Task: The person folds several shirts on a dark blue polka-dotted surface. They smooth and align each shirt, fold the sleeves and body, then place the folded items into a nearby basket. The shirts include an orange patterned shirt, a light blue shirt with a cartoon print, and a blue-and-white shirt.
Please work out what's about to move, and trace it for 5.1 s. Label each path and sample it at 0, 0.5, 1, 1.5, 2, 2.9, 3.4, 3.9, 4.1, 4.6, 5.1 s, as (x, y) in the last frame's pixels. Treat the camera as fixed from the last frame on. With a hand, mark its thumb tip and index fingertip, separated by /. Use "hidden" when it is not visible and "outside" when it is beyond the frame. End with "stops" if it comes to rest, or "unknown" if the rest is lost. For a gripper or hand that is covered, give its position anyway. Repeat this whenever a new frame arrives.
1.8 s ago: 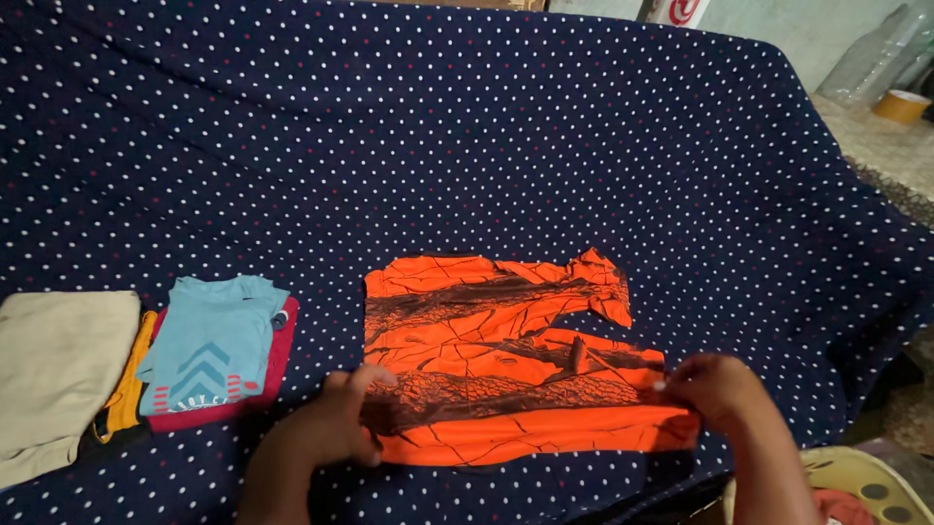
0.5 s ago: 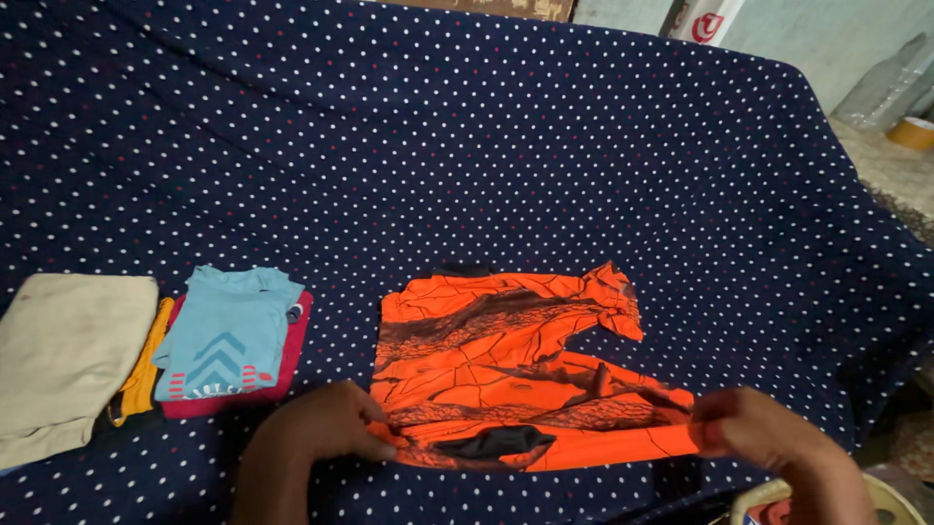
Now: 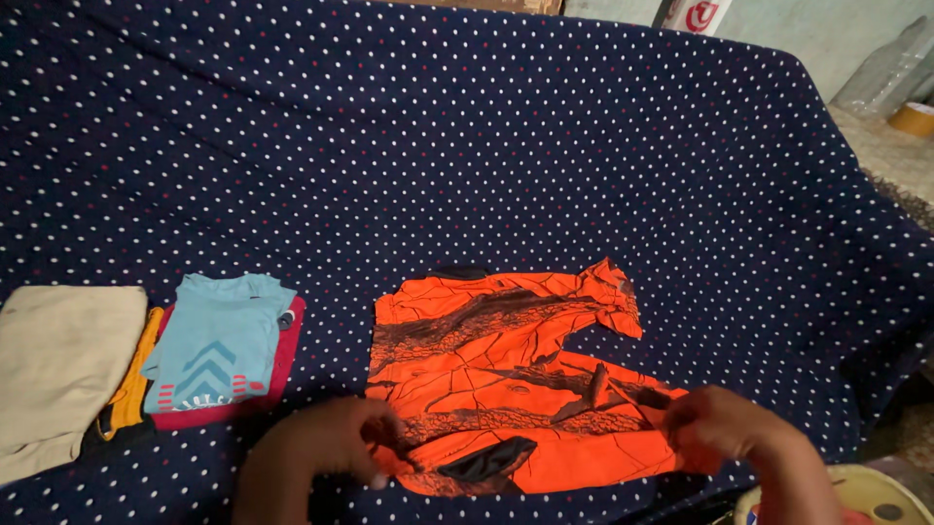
orange camouflage-patterned shorts: (511, 382) (511, 381) (535, 329) (522, 319) (524, 288) (525, 378) (519, 375) (517, 381) (515, 386) (525, 376) (520, 376)
left hand: (375, 488)/(400, 446) (374, 469)/(367, 454) (391, 306)/(394, 309) (417, 289)/(378, 273) (409, 261)/(397, 245) (403, 395)/(406, 365) (427, 367)/(424, 364) (486, 389)/(476, 369) (524, 397)/(525, 346) (558, 407)/(524, 357) (546, 381)/(517, 343)
right hand: (678, 439)/(668, 439) (676, 438)/(675, 441) (665, 281)/(668, 281) (595, 279)/(609, 256) (630, 256)/(628, 245) (662, 386)/(651, 377) (635, 369)/(624, 356) (671, 360)/(682, 369) (653, 352)/(660, 362) (666, 312)/(680, 321) (664, 355)/(689, 339)

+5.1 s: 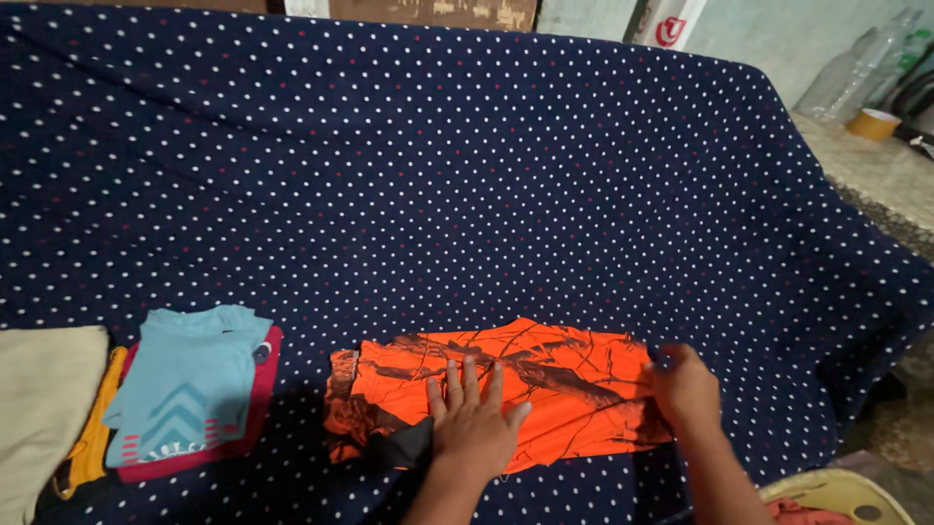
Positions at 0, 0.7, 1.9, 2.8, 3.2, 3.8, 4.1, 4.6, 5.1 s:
orange camouflage-patterned shorts: (499, 394) (489, 400) (493, 396) (538, 396) (544, 395) (541, 393) (540, 397) (534, 395) (537, 389)
left hand: (524, 401)/(494, 362) (403, 386)/(378, 352) (370, 372)/(339, 351) (516, 379)/(482, 348) (487, 367)/(477, 346) (540, 517)/(528, 444) (516, 426)/(490, 405) (553, 429)/(506, 367) (566, 438)/(522, 375)
right hand: (641, 365)/(664, 347) (542, 381)/(557, 343) (496, 397)/(516, 362) (612, 386)/(654, 382) (524, 368)/(530, 360) (500, 361)/(509, 370) (505, 350)/(511, 355) (600, 372)/(650, 374) (601, 393)/(611, 399)

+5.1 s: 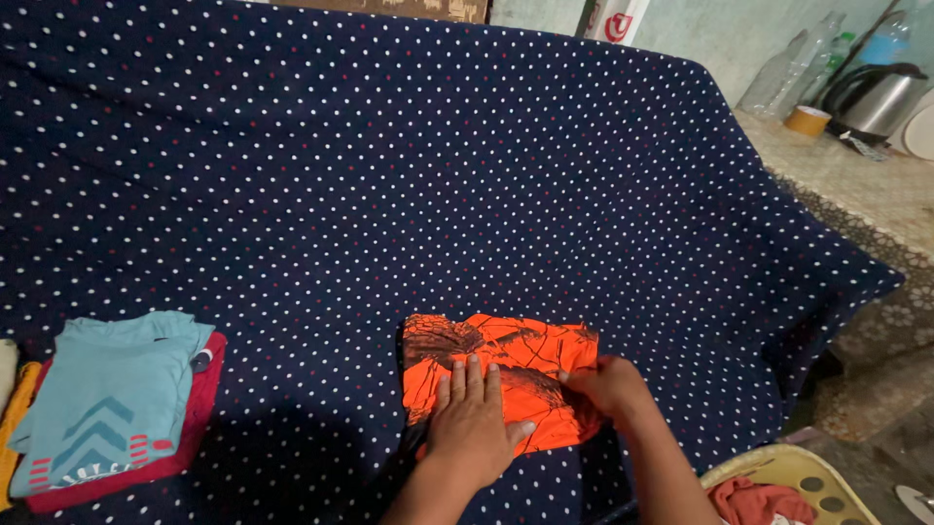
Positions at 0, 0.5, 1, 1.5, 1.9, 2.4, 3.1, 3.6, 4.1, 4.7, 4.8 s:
orange camouflage-patterned shorts: (504, 379) (459, 359) (442, 388) (459, 375) (448, 367) (438, 365) (441, 374) stops
left hand: (531, 423)/(487, 365) (532, 458)/(495, 373) (480, 466)/(458, 427) (517, 480)/(528, 412) (506, 460)/(517, 439) (512, 466)/(522, 436) (464, 413)/(430, 374) (474, 412)/(427, 368) (444, 403)/(417, 363) (437, 403)/(378, 364) (437, 385)/(394, 360)
right hand: (564, 378)/(574, 384) (485, 339)/(491, 321) (419, 348)/(439, 374) (499, 318)/(500, 318) (468, 281)/(481, 291) (442, 338)/(421, 317) (419, 355)/(419, 323) (443, 319)/(452, 294) (441, 403)/(443, 363) (440, 474)/(443, 384) (439, 484)/(444, 380)

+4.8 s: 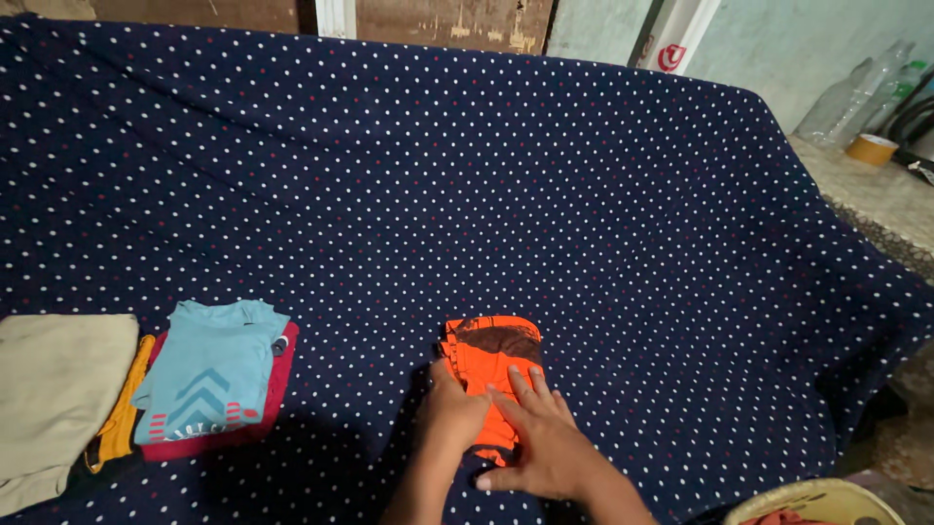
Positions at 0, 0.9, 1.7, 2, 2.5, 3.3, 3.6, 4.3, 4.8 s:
orange camouflage-patterned shorts: (493, 382) (539, 349) (527, 371) (541, 344) (560, 336) (492, 330) (361, 313) outside outside
left hand: (486, 392)/(446, 365) (474, 334)/(451, 329) (465, 378)/(473, 345) (477, 414)/(479, 368) (450, 368)/(466, 364) (434, 344)/(447, 331) (336, 335)/(339, 322) outside (7, 401)/outside
right hand: (485, 487)/(493, 388) (574, 334)/(556, 334) (571, 335)/(553, 337) (593, 323)/(574, 322) (614, 320)/(593, 313) (612, 288)/(546, 296) (407, 283)/(406, 263) outside (0, 377)/outside

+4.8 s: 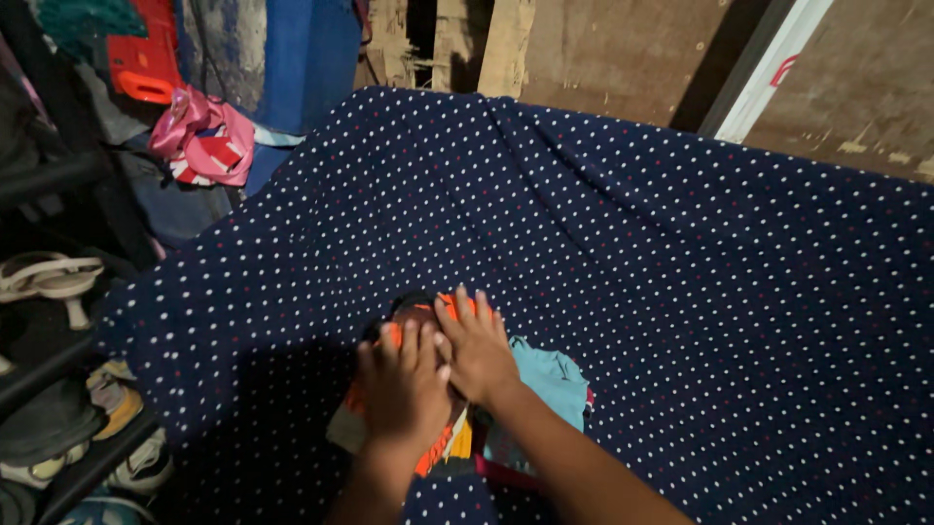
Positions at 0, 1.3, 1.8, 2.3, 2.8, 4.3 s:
orange camouflage-patterned shorts: (420, 372) hidden hidden hidden hidden (564, 395)
left hand: (447, 365)/(429, 321) outside outside outside unknown
right hand: (438, 342)/(443, 300) outside outside outside unknown

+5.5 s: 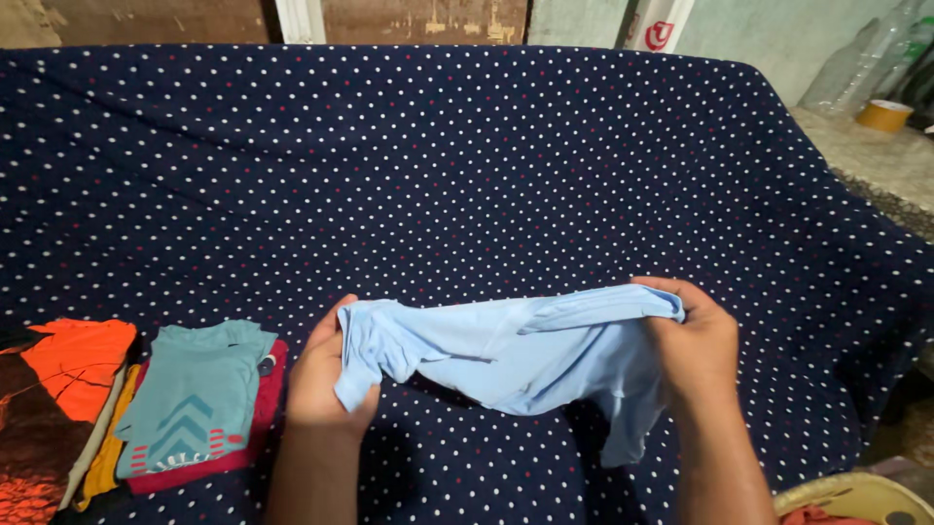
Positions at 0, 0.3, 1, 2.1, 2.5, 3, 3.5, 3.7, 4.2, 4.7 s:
pale blue shirt: (518, 350) (546, 367) (520, 363) (504, 392) (404, 341) (389, 347) (404, 358) (433, 341) (467, 363) (459, 361)
left hand: (375, 330)/(377, 307) (507, 373)/(458, 287) (447, 344)/(451, 355) (514, 357)/(506, 347) (348, 286)/(363, 264) (225, 279)/(238, 250) (310, 272)/(316, 254) (337, 266)/(333, 237) (585, 417)/(548, 356) (524, 349)/(516, 344)
right hand: (642, 303)/(637, 284) (590, 332)/(576, 315) (619, 318)/(610, 312) (540, 331)/(527, 321) (484, 390)/(500, 350) (568, 329)/(567, 339) (513, 392)/(517, 367) (579, 337)/(575, 338) (586, 323)/(560, 327) (555, 342)/(526, 313)

